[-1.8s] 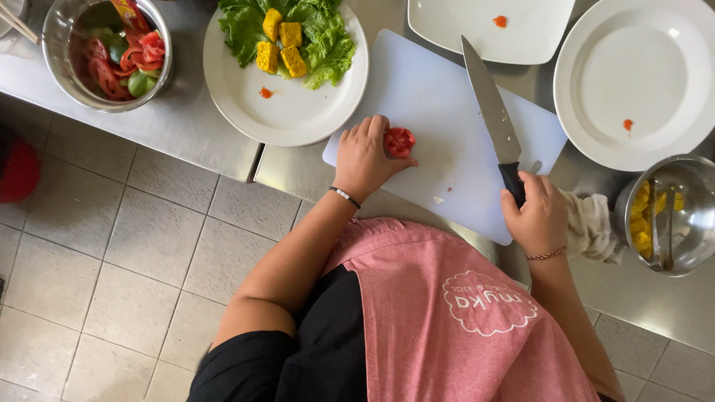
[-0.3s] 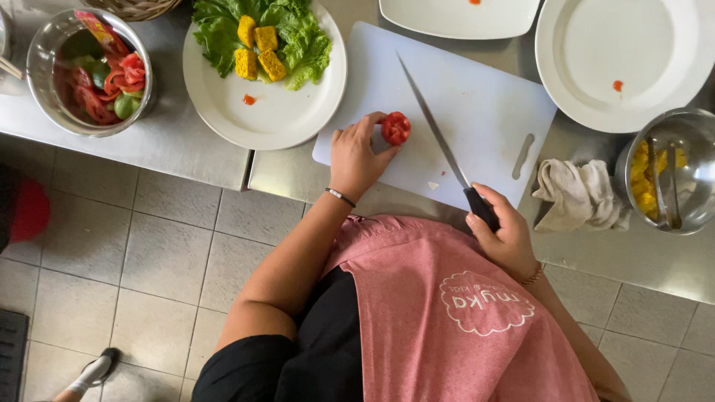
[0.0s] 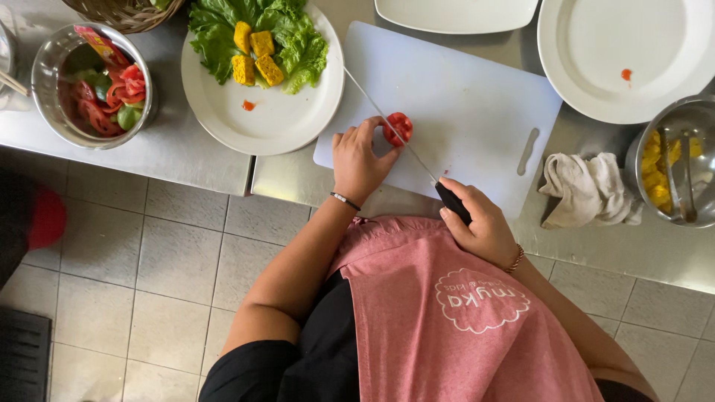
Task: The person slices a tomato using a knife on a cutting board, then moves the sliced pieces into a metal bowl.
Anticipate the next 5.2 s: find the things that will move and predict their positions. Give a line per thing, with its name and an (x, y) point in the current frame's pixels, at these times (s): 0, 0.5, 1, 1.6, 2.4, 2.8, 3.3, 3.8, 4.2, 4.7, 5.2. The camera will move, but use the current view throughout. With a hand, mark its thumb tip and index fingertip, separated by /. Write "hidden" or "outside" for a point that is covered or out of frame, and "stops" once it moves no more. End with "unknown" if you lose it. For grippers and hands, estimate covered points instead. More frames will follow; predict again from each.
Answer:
chef's knife with black handle: (416, 156) (414, 155) (413, 152) (399, 142) (399, 137) (397, 133) (431, 131) (419, 142) (415, 141) (416, 133) (436, 123)
left hand: (399, 149)/(383, 126) (399, 150)/(384, 126) (400, 151)/(385, 127) (397, 153)/(383, 130) (402, 154)/(382, 130) (401, 155)/(384, 133) (405, 156)/(388, 129) (404, 156)/(392, 127) (402, 155)/(392, 130) (406, 159)/(393, 131) (409, 162)/(393, 125)
right hand: (437, 207)/(438, 171) (437, 209)/(438, 173) (436, 207)/(438, 173) (433, 205)/(434, 170) (431, 198)/(432, 165) (429, 198)/(429, 163) (459, 195)/(460, 163) (445, 203)/(445, 172) (448, 198)/(445, 167) (448, 184)/(440, 158) (476, 167)/(457, 146)

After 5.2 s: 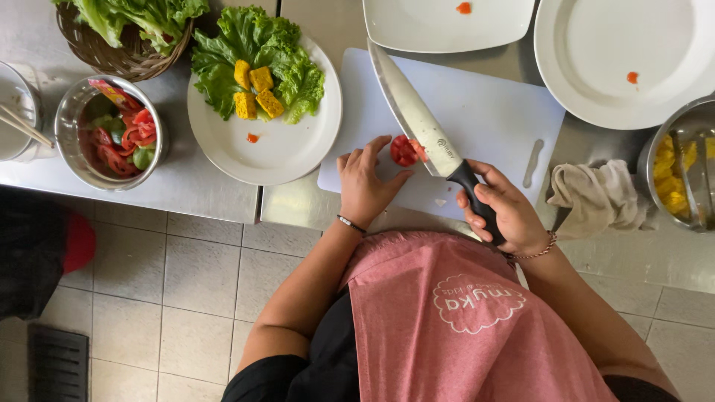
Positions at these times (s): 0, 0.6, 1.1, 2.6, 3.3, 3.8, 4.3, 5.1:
chef's knife with black handle: (430, 136) (357, 151) (299, 115) (510, 159) (490, 155) (469, 157) (452, 156) (444, 159)
red tomato half: (404, 151) (404, 151) (404, 151) (404, 151) (393, 152) (393, 137) stops
small tomato piece: (419, 150) (252, 145) (109, 140) hidden hidden hidden hidden hidden
left hand: (409, 174)/(389, 140) (357, 168)/(364, 158) (119, 163)/(105, 142) (405, 177)/(382, 114) (407, 166)/(393, 130) (406, 152)/(389, 117) (408, 145)/(388, 117) (407, 145)/(390, 118)
right hand: (474, 179)/(454, 157) (420, 214)/(406, 177) (346, 196)/(340, 152) (524, 226)/(530, 191) (506, 216)/(511, 182) (485, 216)/(491, 178) (476, 222)/(480, 189) (465, 220)/(467, 185)

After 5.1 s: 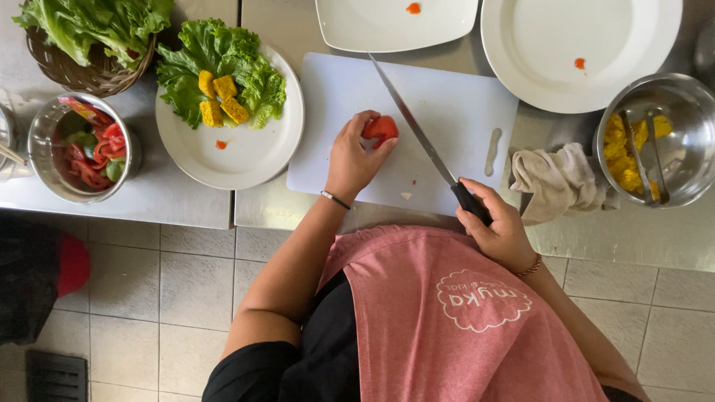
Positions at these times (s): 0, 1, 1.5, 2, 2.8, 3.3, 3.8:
chef's knife with black handle: (430, 151) (413, 151) (409, 148) (407, 148) (399, 142) (395, 136) (391, 127)
left hand: (394, 141)/(376, 116) (395, 144)/(380, 113) (392, 144)/(379, 117) (395, 143)/(377, 124) stops
right hand: (455, 210)/(455, 175) (438, 204)/(438, 171) (437, 204)/(438, 173) (438, 205)/(438, 175) (432, 199)/(431, 170) (426, 192)/(426, 162) (422, 183)/(422, 153)

